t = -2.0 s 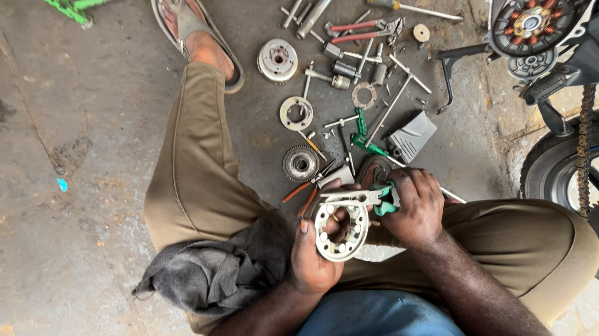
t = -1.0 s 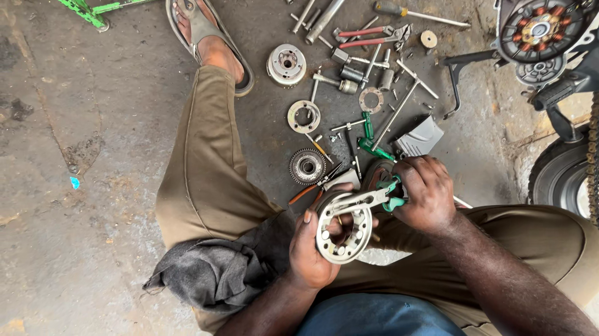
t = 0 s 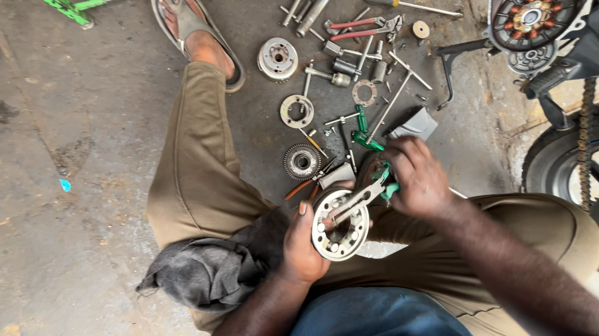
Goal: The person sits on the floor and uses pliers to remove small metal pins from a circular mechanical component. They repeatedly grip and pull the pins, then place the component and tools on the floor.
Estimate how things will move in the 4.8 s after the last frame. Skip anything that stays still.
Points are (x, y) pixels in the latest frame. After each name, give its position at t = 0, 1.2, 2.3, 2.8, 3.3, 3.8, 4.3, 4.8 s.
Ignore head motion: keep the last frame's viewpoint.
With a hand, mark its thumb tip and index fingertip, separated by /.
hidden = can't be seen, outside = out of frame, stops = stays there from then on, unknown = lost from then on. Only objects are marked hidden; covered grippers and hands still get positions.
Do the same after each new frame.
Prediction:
silver roller clutch ring: (340, 224) (336, 216) (358, 233) (351, 222) (338, 212) (354, 231) (345, 214) (337, 211)
green-handled long-nose pliers: (374, 189) (366, 190) (395, 198) (387, 186) (362, 181) (385, 193) (372, 184) (362, 185)
left hand: (301, 201)/(349, 186) (302, 197)/(333, 178) (335, 195)/(381, 203) (321, 188)/(364, 188) (305, 195)/(335, 177) (330, 186)/(375, 201) (317, 186)/(348, 181) (310, 192)/(335, 182)
right hand: (395, 184)/(383, 152) (375, 201)/(377, 173) (381, 167)/(391, 154) (381, 161)/(385, 152) (361, 183)/(367, 162) (366, 169)/(370, 151) (363, 178)/(367, 161) (362, 196)/(366, 173)

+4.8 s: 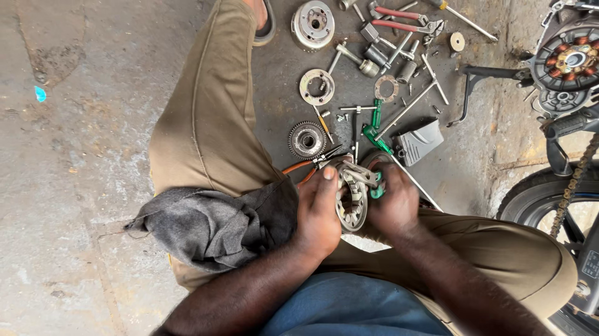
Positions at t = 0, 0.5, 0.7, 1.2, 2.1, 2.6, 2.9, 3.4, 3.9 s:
silver roller clutch ring: (348, 196) (358, 213) (361, 218) (354, 206) (354, 209) (358, 220) (355, 214) (346, 195) (347, 205)
green-handled long-nose pliers: (369, 177) (393, 181) (396, 189) (386, 183) (386, 180) (397, 187) (394, 186) (364, 177) (408, 190)
left hand: (327, 171)/(351, 168) (344, 169)/(376, 191) (348, 171)/(383, 195) (335, 167)/(372, 177) (332, 169)/(370, 176) (348, 174)/(383, 196) (344, 169)/(382, 192) (326, 167)/(346, 160) (309, 173)/(361, 164)
right hand: (365, 188)/(377, 167) (390, 152)/(390, 136) (382, 161)/(389, 144) (391, 166)/(387, 150) (395, 178)/(393, 142) (393, 162)/(392, 143) (400, 163)/(395, 147) (370, 194)/(376, 164) (400, 206)/(392, 206)

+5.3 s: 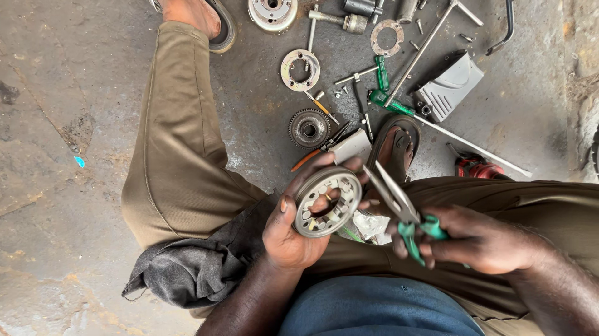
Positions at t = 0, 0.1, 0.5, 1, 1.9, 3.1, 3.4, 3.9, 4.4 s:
silver roller clutch ring: (328, 202) (327, 206) (328, 225) (341, 229) (353, 246) (348, 247) (338, 245) (343, 237) (348, 241)
green-handled long-nose pliers: (408, 215) (413, 230) (422, 250) (440, 239) (441, 249) (439, 262) (436, 263) (430, 246) (437, 245)
left hand: (284, 200)/(332, 157) (278, 200)/(338, 164) (290, 228)/(359, 185) (312, 247)/(370, 200) (329, 260)/(381, 231) (315, 254)/(377, 224) (307, 244)/(374, 214) (327, 226)/(383, 209) (338, 228)/(384, 216)
right hand: (421, 253)/(394, 236) (431, 269)/(396, 255) (445, 285)/(411, 275) (454, 274)/(428, 260) (428, 284)/(427, 268) (442, 304)/(436, 295) (443, 302)/(433, 298) (435, 285)/(428, 280) (434, 275)/(423, 266)

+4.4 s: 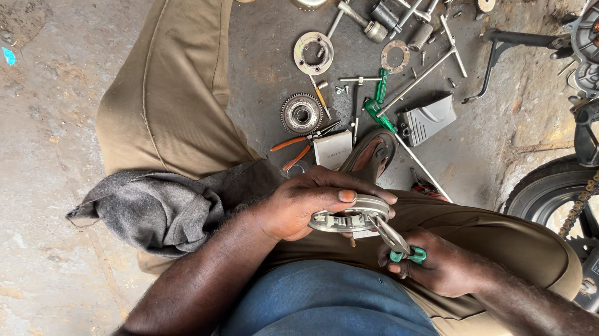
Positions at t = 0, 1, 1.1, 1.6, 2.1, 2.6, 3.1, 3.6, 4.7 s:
silver roller clutch ring: (348, 213) (344, 193) (342, 186) (345, 197) (349, 206) (348, 205) (344, 203) (344, 202) (349, 212)
green-handled long-nose pliers: (399, 245) (405, 235) (409, 224) (406, 179) (422, 181) (422, 175) (414, 181) (412, 184) (421, 189)
left hand: (348, 195)/(384, 198) (327, 170)/(375, 164) (320, 158)/(369, 149) (319, 162)/(367, 155) (329, 177)/(371, 165) (325, 173)/(369, 164) (323, 173)/(364, 163) (324, 172)/(362, 159) (332, 181)/(376, 175)
right hand: (391, 270)/(381, 262) (401, 263)/(391, 248) (401, 241)/(399, 225) (419, 190)/(422, 161) (430, 183)/(438, 154) (427, 188)/(433, 152) (425, 183)/(437, 158) (430, 179)/(432, 168) (427, 172)/(435, 166)

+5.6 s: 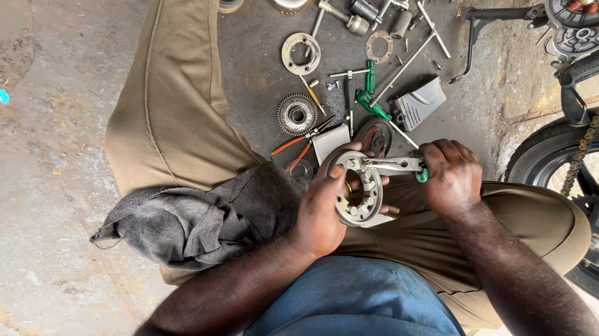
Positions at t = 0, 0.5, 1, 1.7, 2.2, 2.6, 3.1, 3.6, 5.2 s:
silver roller clutch ring: (356, 189) (359, 190) (358, 192) (359, 195) (363, 192) (364, 196) (365, 198) (363, 200) hidden
green-handled long-nose pliers: (408, 165) (407, 166) (413, 164) (428, 162) (421, 159) (411, 166) (402, 173) (401, 174) hidden
left hand: (337, 170)/(360, 147) (331, 163)/(365, 150) (339, 170)/(368, 150) (336, 163)/(379, 158) (345, 164)/(377, 153) (340, 163)/(383, 159) stops
right hand: (423, 163)/(426, 149) (424, 163)/(425, 151) (422, 166)/(426, 142) (442, 144)/(440, 138) (436, 166)/(431, 130) (432, 171)/(420, 122) (423, 174)/(410, 138) (415, 154)/(413, 142) unknown

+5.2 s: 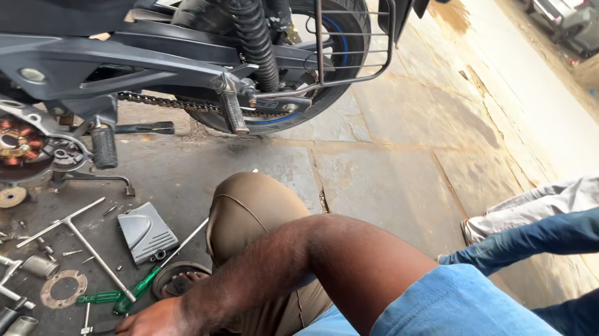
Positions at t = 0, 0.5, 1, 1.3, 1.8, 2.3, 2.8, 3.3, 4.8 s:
green-handled long-nose pliers: hidden hidden hidden (143, 298) (157, 323) (158, 328) (161, 331) outside outside

